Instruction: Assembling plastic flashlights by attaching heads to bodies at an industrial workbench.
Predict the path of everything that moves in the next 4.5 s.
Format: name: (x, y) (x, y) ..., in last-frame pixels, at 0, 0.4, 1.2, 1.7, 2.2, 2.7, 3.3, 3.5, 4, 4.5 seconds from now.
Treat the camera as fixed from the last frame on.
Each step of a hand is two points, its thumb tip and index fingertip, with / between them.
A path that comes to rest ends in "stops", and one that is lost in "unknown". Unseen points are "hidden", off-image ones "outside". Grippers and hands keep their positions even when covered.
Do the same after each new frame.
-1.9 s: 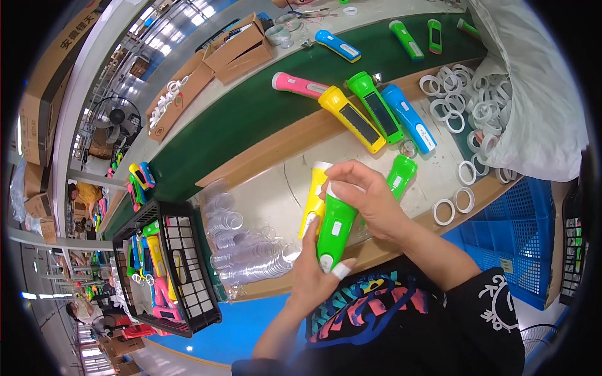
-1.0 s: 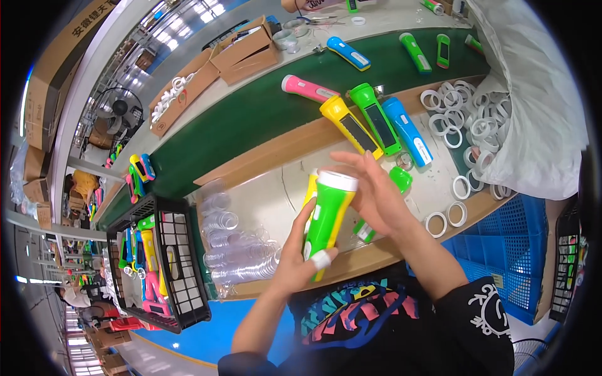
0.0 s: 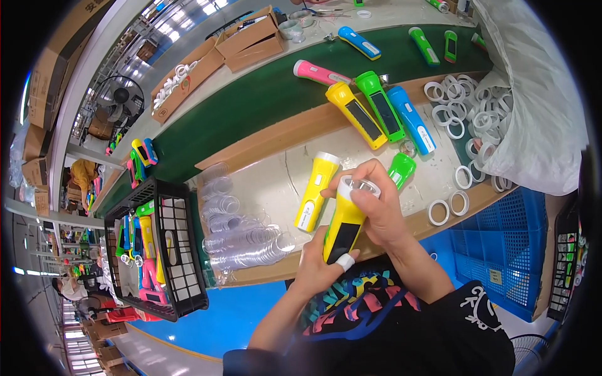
green and yellow flashlight: (347, 224) (310, 203) (308, 84) stops
blue and yellow flashlight: (358, 42) (358, 42) (358, 42) (358, 42) (388, 24) (304, 131) (316, 144) (316, 144) (315, 142) (243, 171)
white plastic ring: (434, 91) (434, 91) (437, 90) (401, 112) (393, 127) (380, 143) (298, 181) (296, 176) (304, 173) (321, 153)
clear plastic lens: hidden hidden hidden hidden hidden hidden hidden (214, 177) (308, 174) (323, 156)
left hand: (356, 253)/(338, 231) (287, 206)/(312, 200) (251, 214)/(255, 186) (348, 60)/(351, 48) (379, 50)/(379, 47) (291, 191)/(304, 171) (217, 194)/(220, 184) (219, 184)/(219, 178) (297, 172)/(286, 154) (233, 206)/(226, 179)
right hand: (353, 192)/(356, 180) (370, 180)/(360, 162) (433, 104)/(434, 94) (390, 140)/(399, 133) (390, 156)/(391, 146) (376, 172)/(387, 157) (307, 202)/(299, 169) (304, 199)/(294, 161) (310, 192)/(305, 151) (320, 175)/(325, 128)

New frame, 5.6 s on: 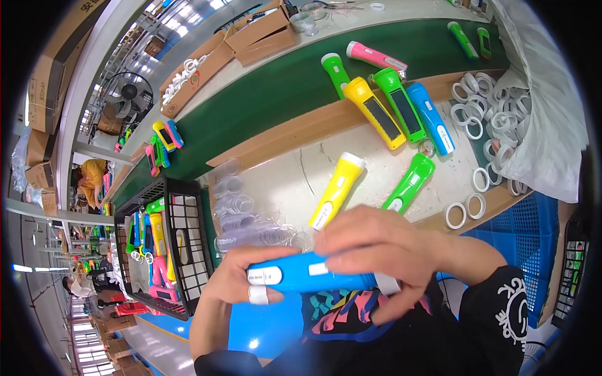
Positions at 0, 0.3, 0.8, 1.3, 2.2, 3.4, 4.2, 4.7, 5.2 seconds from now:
blue and yellow flashlight: (315, 274) (324, 239) (336, 213) (336, 201) (351, 227) (372, 244) (361, 231) (371, 243) (352, 85)
white plastic ring: (388, 278) (376, 213) (357, 191) (365, 181) (361, 192) (384, 201) (375, 183) (380, 196) (348, 56)
left hand: (282, 295)/(291, 247) (304, 274)/(302, 231) (303, 248)/(326, 219) (311, 237)/(330, 209) (366, 267)/(361, 241) (369, 278)/(378, 249) (346, 237)/(374, 240) (381, 277)/(372, 243) (333, 137)/(307, 111)
right hand: (362, 306)/(328, 248) (366, 216)/(329, 190) (350, 170)/(336, 177) (371, 155)/(346, 169) (378, 182)/(366, 174) (400, 191)/(386, 187) (396, 178)/(380, 162) (396, 193)/(388, 188) (449, 202)/(464, 192)

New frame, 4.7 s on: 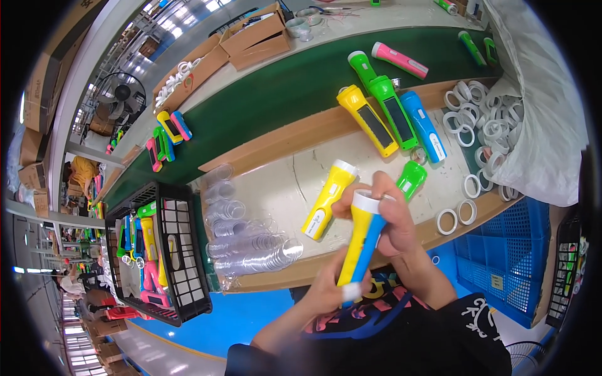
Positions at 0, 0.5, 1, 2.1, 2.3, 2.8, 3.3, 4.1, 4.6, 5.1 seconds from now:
blue and yellow flashlight: (361, 248) (337, 93) (354, 54) stops
yellow flashlight with green back: (328, 198) (328, 198) (328, 198) (328, 198) (328, 194) (300, 175) (302, 102) stops
yellow and pink flashlight: (368, 120) (368, 120) (368, 120) (368, 120) (368, 120) (368, 120) (360, 121) (312, 220) (328, 218) (317, 213)
white plastic ring: (370, 202) (333, 64) (336, 40) stops
white plastic ring: (447, 221) hidden hidden (315, 206) (332, 198) (354, 199) (406, 190) (364, 188) (363, 187) (347, 190)
clear plastic lens: hidden hidden hidden (318, 206) (334, 198) (354, 200) (402, 192) (363, 188) hidden hidden
left hand: (371, 283)/(361, 250) (323, 145)/(297, 118) (259, 204)/(255, 195) (286, 188)/(290, 181) (314, 232)/(312, 198) (290, 207)/(278, 176) (370, 135)/(349, 126) (285, 257)/(297, 213) (285, 260)/(323, 222) (295, 247)/(309, 212)
right hand: (385, 201)/(377, 197) (438, 208)/(454, 198) (428, 188)/(430, 184) (331, 184)/(315, 203) (352, 176)/(339, 198) (371, 178)/(348, 192) (423, 175)/(402, 188) (385, 171)/(360, 171) (381, 196)/(348, 174) (353, 176)/(331, 173)

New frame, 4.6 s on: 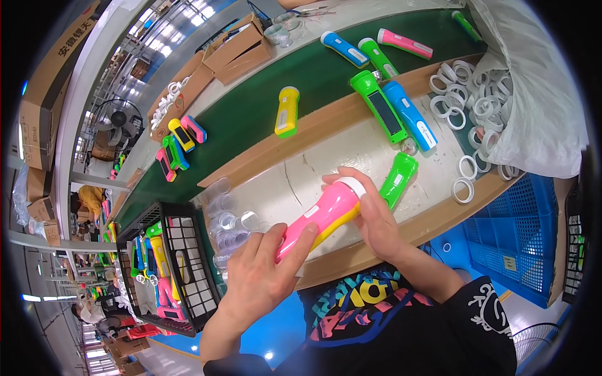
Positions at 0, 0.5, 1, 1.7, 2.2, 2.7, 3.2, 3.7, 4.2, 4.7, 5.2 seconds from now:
yellow and pink flashlight: (318, 220) (310, 216) (316, 213) (332, 230) (366, 263) (347, 221) (341, 224) (324, 228) (318, 64) stops
white plastic ring: (351, 186) (339, 190) (349, 195) (341, 181) (379, 220) (359, 187) (352, 192) (330, 184) (299, 75) stops
white plastic ring: (463, 191) (463, 191) (463, 191) (463, 191) (463, 191) (463, 191) (463, 191) (463, 191) (456, 186) (383, 195) (313, 211)
clear plastic lens: hidden hidden hidden hidden (381, 214) (360, 185) (355, 190) hidden hidden hidden hidden
clear plastic lens: hidden hidden hidden hidden hidden hidden (249, 220) (249, 220) (249, 220) (249, 220) (285, 210)
left hand: (284, 264)/(314, 225) (295, 250)/(302, 216) (286, 241)/(309, 218) (311, 248)/(333, 221) (373, 303)/(377, 272) (361, 250)/(335, 220) (352, 253)/(337, 234) (299, 245)/(337, 230) (375, 204)/(352, 166) (317, 216)/(305, 193) (262, 209)/(262, 200)
right hand: (368, 193)/(336, 175) (341, 176)/(321, 175) (332, 161)/(312, 176) (362, 178)/(340, 164) (401, 219)/(379, 208) (360, 179)/(354, 169) (345, 193)/(344, 182) (352, 185)/(344, 177) (445, 195)/(458, 187) (380, 196)/(379, 184) (327, 216)/(311, 188)

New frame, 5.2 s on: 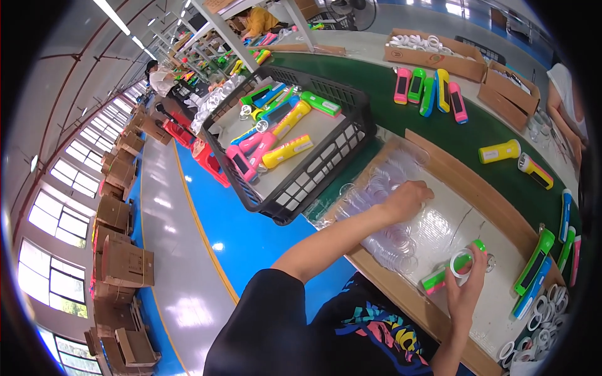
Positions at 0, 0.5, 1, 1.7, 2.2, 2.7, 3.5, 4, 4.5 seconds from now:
green and pink flashlight: (452, 268) (452, 268) (469, 248) (465, 262) (452, 264) (469, 290) (461, 323) (463, 286) (466, 267)
white plastic ring: (462, 263) (482, 261) (509, 275) (501, 269) (491, 277) (487, 306) (482, 300) (480, 297) (483, 277)
clear plastic lens: (438, 231) (461, 261) (489, 271) (478, 263) (466, 269) hidden hidden hidden hidden
left hand: (419, 204)/(427, 200) (479, 226)/(483, 215) (447, 269)/(464, 231) (426, 269)/(468, 242) (407, 266)/(457, 246) (412, 276)/(463, 282) (416, 314)/(456, 305) (440, 288)/(467, 284) (439, 262)/(468, 265)
right hand: (452, 271)/(473, 248) (460, 269)/(491, 247) (487, 277)/(518, 263) (479, 274)/(505, 258) (466, 290)/(493, 267) (458, 313)/(485, 270) (474, 339)/(475, 320) (482, 270)/(467, 268) (490, 246)/(472, 246)

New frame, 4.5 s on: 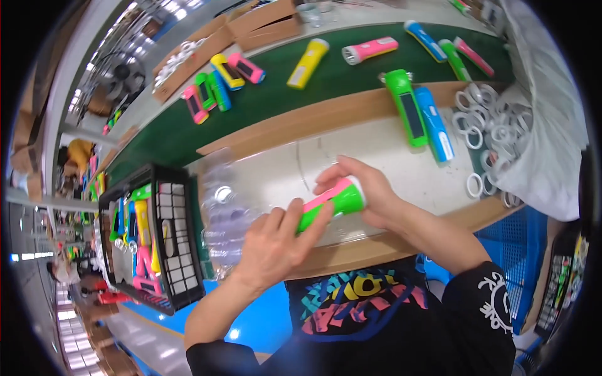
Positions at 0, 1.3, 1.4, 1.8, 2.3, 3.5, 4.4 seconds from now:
green and pink flashlight: (326, 207) (354, 213) (353, 207) (382, 250) (358, 211) (372, 211) (300, 87)
white plastic ring: (357, 193) (359, 172) (365, 175) (394, 200) (373, 180) (394, 183) (294, 63)
white plastic ring: (475, 185) (475, 185) (475, 185) (475, 185) (475, 185) (475, 185) (404, 191)
clear plastic lens: hidden (369, 166) (377, 171) (406, 195) (382, 175) (400, 180) hidden
left hand: (301, 227)/(327, 204) (354, 234)/(345, 199) (363, 242)/(340, 201) (355, 295)/(397, 263) (361, 240)/(349, 210) (362, 243)/(359, 211) (240, 197)/(241, 182)
right hand: (343, 158)/(324, 178) (375, 171)/(361, 154) (374, 172)/(367, 154) (430, 206)/(404, 185) (388, 173)/(374, 161) (389, 179)/(388, 164) (407, 203)/(408, 196)

